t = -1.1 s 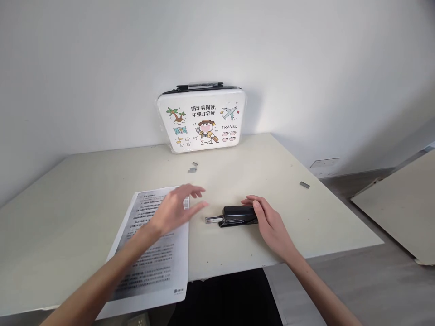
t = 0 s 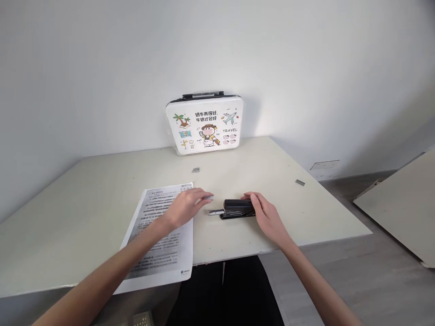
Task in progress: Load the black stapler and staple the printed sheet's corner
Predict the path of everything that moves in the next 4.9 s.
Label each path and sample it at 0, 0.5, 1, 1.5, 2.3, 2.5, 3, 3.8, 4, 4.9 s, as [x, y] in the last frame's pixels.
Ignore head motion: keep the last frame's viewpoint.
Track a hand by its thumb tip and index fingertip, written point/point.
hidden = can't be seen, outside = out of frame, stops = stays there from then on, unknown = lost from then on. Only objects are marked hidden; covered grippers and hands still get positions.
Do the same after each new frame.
printed paper sheet: [160, 233] [160, 233] [160, 233] [160, 233] [160, 233] [160, 233] [160, 233] [157, 235] [159, 238] [192, 251]
strip of staples: [209, 197] [215, 212] [214, 216] hidden hidden hidden hidden hidden hidden hidden
left hand: [211, 198]/[213, 197] [216, 213]/[216, 212] [211, 218]/[211, 216] [229, 225]/[223, 217] [185, 222]/[187, 209] [165, 228]/[168, 209] [162, 226]/[163, 208] [161, 244]/[166, 219] [168, 285]/[175, 245] [210, 311]/[219, 253]
right hand: [253, 195]/[244, 195] [253, 197]/[243, 195] [248, 201]/[242, 201] [241, 212]/[239, 208] [241, 212]/[239, 208] [241, 213]/[239, 209] [241, 212]/[239, 209] [249, 202]/[240, 206] [249, 202]/[241, 207] [243, 196]/[238, 203]

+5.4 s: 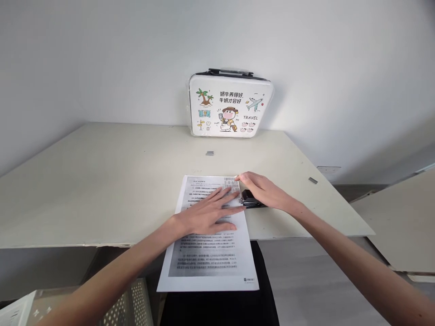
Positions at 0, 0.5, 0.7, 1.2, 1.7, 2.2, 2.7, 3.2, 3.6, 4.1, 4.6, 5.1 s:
black stapler: [251, 198] [248, 201] [246, 201] [245, 202] [258, 199] [272, 196] [256, 195] [264, 194] [265, 195] [265, 194] [280, 193] [289, 190]
printed paper sheet: [210, 228] [211, 231] [212, 232] [212, 232] [213, 232] [214, 232] [198, 218] [196, 218] [193, 215] [188, 209] [242, 195] [281, 180]
right hand: [242, 176]/[238, 187] [239, 181]/[235, 190] [238, 181]/[235, 189] [236, 183]/[235, 187] [236, 185]/[232, 183] [234, 185]/[229, 178] [258, 199]/[258, 194] [266, 198]/[265, 193] [267, 198]/[265, 192] [268, 197]/[265, 191] [282, 197]/[281, 192] [291, 195]/[292, 189]

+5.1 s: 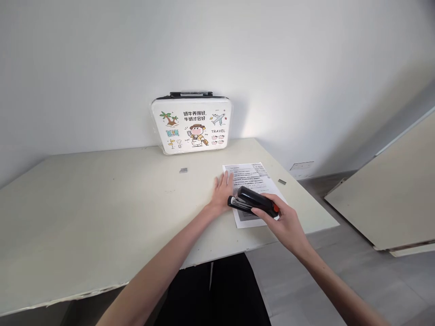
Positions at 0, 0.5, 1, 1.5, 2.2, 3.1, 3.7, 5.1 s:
black stapler: [254, 203] [211, 219] [198, 215] [199, 214] [195, 222] [200, 223] [204, 219] [171, 176]
left hand: [238, 193]/[233, 175] [168, 225]/[173, 211] [162, 229]/[167, 218] [152, 224]/[156, 217] [152, 215]/[167, 213] [141, 232]/[150, 227] [173, 251]/[175, 219] [131, 229]/[147, 217]
right hand: [255, 208]/[257, 201] [211, 223]/[213, 215] [214, 205]/[205, 205] [214, 206]/[207, 203] [208, 227]/[198, 224] [206, 233]/[190, 234] [193, 233]/[199, 222] [143, 234]/[138, 223]

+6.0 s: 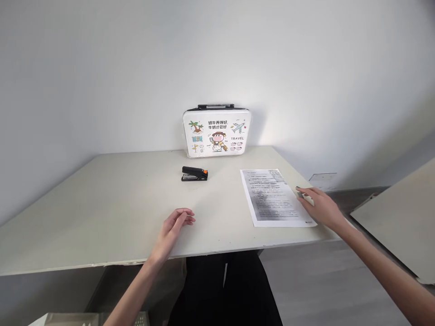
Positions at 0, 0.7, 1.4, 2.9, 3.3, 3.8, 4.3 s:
printed paper sheet: [273, 197] [273, 197] [273, 197] [268, 196] [223, 217] [185, 218] [184, 215]
left hand: [188, 211]/[192, 215] [189, 211]/[193, 215] [185, 204]/[188, 208] [187, 208]/[191, 214] [199, 214]/[202, 205] [179, 221]/[179, 200] [174, 214]/[170, 198]
right hand: [300, 197]/[296, 191] [260, 219]/[255, 222] [266, 208]/[262, 207] [276, 218]/[274, 200] [233, 242]/[228, 220] [242, 204]/[237, 208] [240, 203]/[237, 209]

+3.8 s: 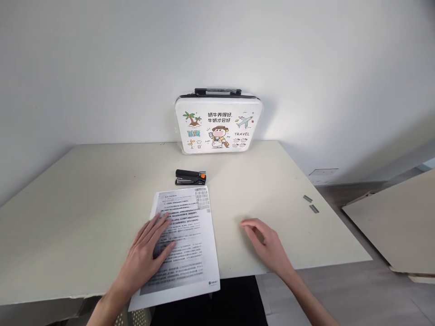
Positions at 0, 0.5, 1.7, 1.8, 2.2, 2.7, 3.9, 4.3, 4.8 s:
black stapler: [190, 177] [190, 177] [191, 176] [191, 176] [195, 177] [244, 217] [249, 220] stops
left hand: [172, 243]/[172, 218] [166, 236]/[160, 215] [187, 175]/[186, 172] [187, 175]/[185, 172] [191, 177]/[191, 172] [241, 220]/[242, 211] [222, 224]/[220, 216] [200, 175]/[201, 175] [199, 178]/[200, 178]
right hand: [247, 229]/[240, 229] [246, 228]/[240, 230] [248, 227]/[240, 228] [247, 227]/[240, 228] [247, 226]/[240, 227] [272, 214]/[264, 214] stops

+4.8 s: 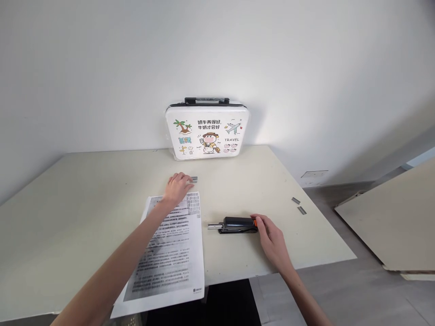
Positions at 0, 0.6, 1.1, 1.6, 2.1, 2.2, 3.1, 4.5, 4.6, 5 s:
black stapler: [239, 225] [239, 224] [240, 225] [240, 225] [240, 224] [240, 224] [239, 226] [241, 227] [241, 228] [231, 232]
printed paper sheet: [167, 248] [167, 248] [167, 248] [167, 248] [167, 248] [167, 248] [167, 248] [193, 260] stops
strip of staples: [193, 182] [195, 185] [212, 224] [219, 223] [222, 223] [222, 223] hidden hidden hidden hidden
left hand: [191, 185]/[192, 184] [195, 185]/[194, 187] [210, 224]/[214, 224] [215, 225]/[217, 227] [215, 223]/[217, 224] [215, 223]/[218, 224] [219, 233]/[219, 230] outside/[224, 285] outside/[221, 272] [224, 249]/[222, 217]
right hand: [258, 219]/[251, 217] [258, 218]/[251, 218] [260, 218]/[252, 218] [260, 218]/[253, 218] [261, 218]/[253, 218] [261, 218]/[253, 218] [254, 225]/[249, 218] [249, 231]/[248, 222] [249, 227]/[247, 220] [227, 209]/[221, 211]

